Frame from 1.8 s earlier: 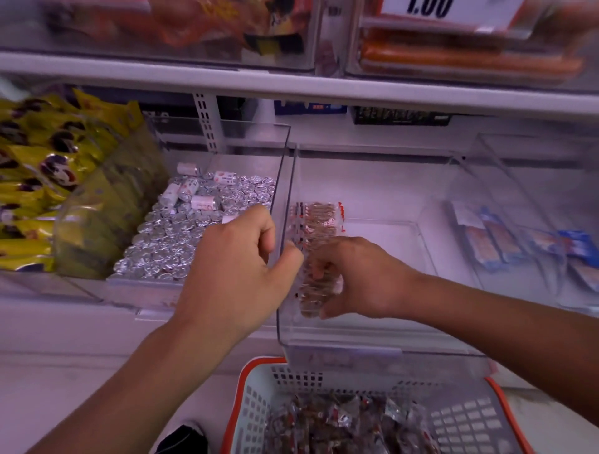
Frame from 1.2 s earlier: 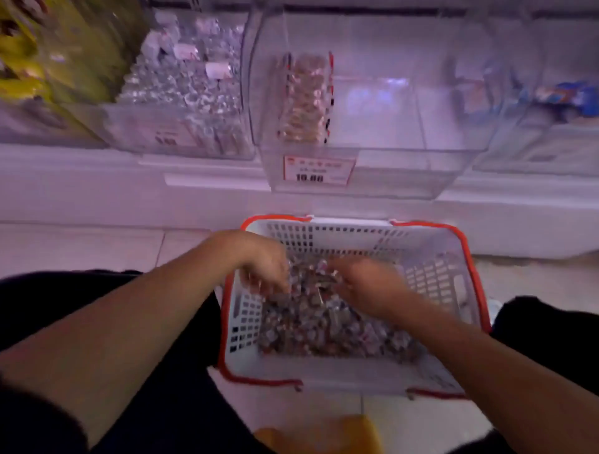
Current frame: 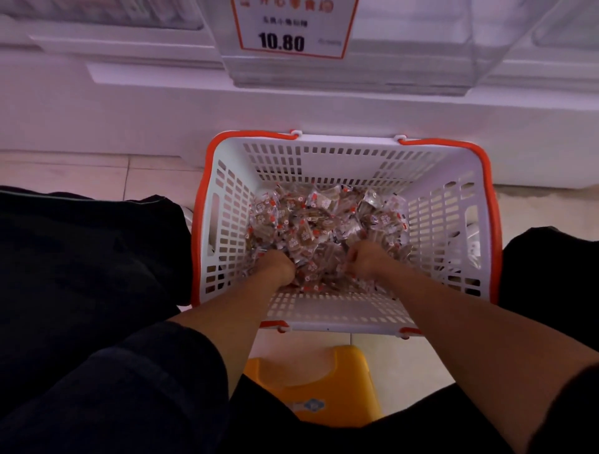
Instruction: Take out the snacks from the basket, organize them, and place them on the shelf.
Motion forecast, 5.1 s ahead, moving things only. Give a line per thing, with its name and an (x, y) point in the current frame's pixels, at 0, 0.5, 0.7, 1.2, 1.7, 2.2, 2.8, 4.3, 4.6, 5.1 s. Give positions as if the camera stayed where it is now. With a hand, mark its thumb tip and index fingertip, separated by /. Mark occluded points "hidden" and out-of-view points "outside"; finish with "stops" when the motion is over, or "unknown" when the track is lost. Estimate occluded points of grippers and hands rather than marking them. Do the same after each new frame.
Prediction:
bunch of clear-wrapped brown snacks: hidden (310, 268) (307, 260) (304, 259) (307, 255) (312, 236) (349, 104) outside outside outside
left hand: (288, 268)/(283, 273) (299, 274)/(301, 273) (304, 272)/(310, 271) (296, 250)/(304, 250) (299, 255)/(314, 257) (307, 222)/(320, 231) (338, 25)/(342, 87) outside outside outside
right hand: (344, 265)/(348, 261) (318, 250)/(323, 251) (308, 249)/(315, 250) (309, 257)/(315, 257) (319, 259)/(311, 235) (322, 254)/(311, 215) (318, 172)/(330, 73) outside (266, 13)/outside outside

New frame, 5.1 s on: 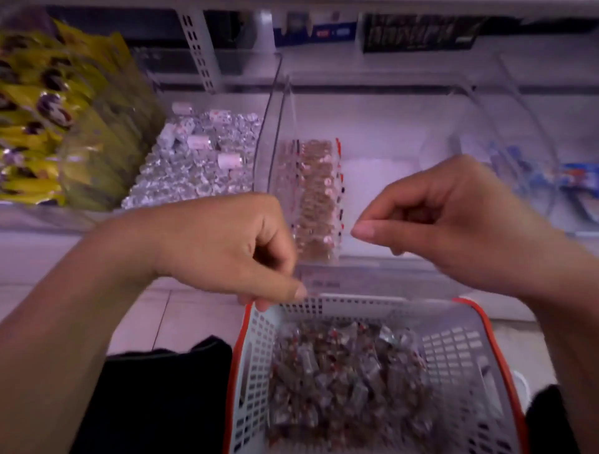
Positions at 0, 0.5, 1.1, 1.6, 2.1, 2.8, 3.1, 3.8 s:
bunch of clear-wrapped brown snacks: hidden hidden hidden hidden hidden (358, 368) (356, 373) (350, 385)
left hand: (310, 289)/(262, 298) (326, 446)/(310, 386) (310, 425)/(314, 406) (309, 418)/(315, 411) (327, 402)/(329, 397) (351, 376)/(353, 358) (356, 386)/(370, 365) (358, 377)/(358, 371)
right hand: (356, 236)/(363, 244) outside/(372, 430) (351, 434)/(358, 427) (373, 421)/(373, 419) (393, 396)/(388, 383) (380, 366)/(374, 344) (375, 366)/(369, 352) (359, 401)/(348, 367)

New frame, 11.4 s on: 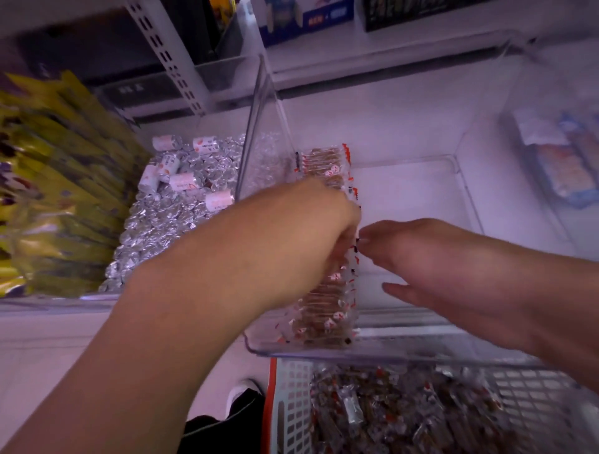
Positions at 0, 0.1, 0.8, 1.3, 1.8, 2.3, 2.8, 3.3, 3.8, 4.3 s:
left hand: (330, 256)/(341, 253) (335, 232)/(338, 229) (295, 207)/(316, 166) (287, 215)/(311, 170) (467, 442)/outside (378, 421)/(318, 397) (368, 420)/(340, 399) outside/(392, 443) outside outside

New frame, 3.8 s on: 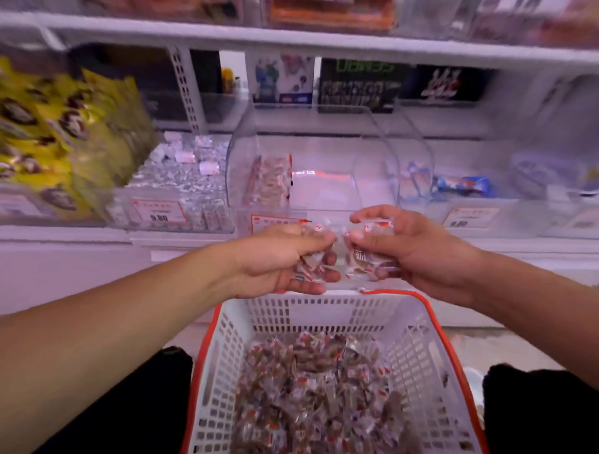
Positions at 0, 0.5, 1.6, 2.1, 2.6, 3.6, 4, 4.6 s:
bunch of clear-wrapped brown snacks: (344, 253) (362, 211) (350, 195) (323, 168) (310, 171) stops
left hand: (337, 236)/(340, 244) (364, 208)/(386, 216) (328, 220)/(342, 186) (284, 215)/(275, 209) (291, 216)/(272, 213) (289, 221)/(265, 228) (288, 395)/(269, 361) (275, 371)/(259, 384)
right hand: (353, 235)/(348, 224) (379, 166)/(361, 183) (349, 223)/(338, 192) (320, 178)/(326, 167) (322, 176)/(326, 154) (328, 144)/(333, 159) (330, 428)/(347, 382) (318, 396)/(331, 385)

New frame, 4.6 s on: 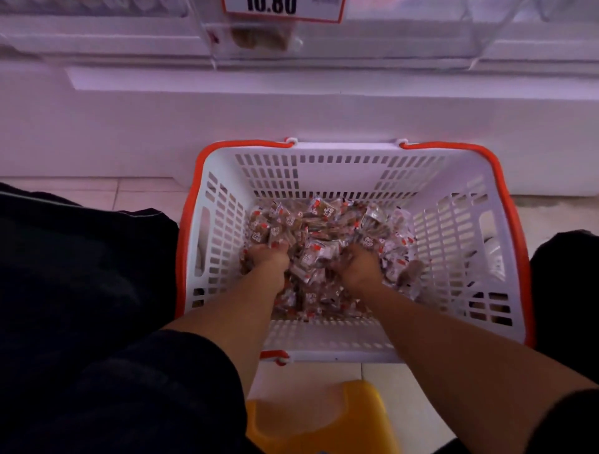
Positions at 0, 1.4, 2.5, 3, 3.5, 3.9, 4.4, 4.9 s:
bunch of clear-wrapped brown snacks: hidden (349, 127) outside outside outside outside outside hidden
left hand: (282, 240)/(266, 251) (337, 127)/(372, 114) (401, 31)/outside outside outside outside (334, 40)/(292, 26) (309, 294)/(272, 250)
right hand: (330, 265)/(344, 254) (408, 125)/(407, 95) outside outside outside outside outside (344, 298)/(367, 267)

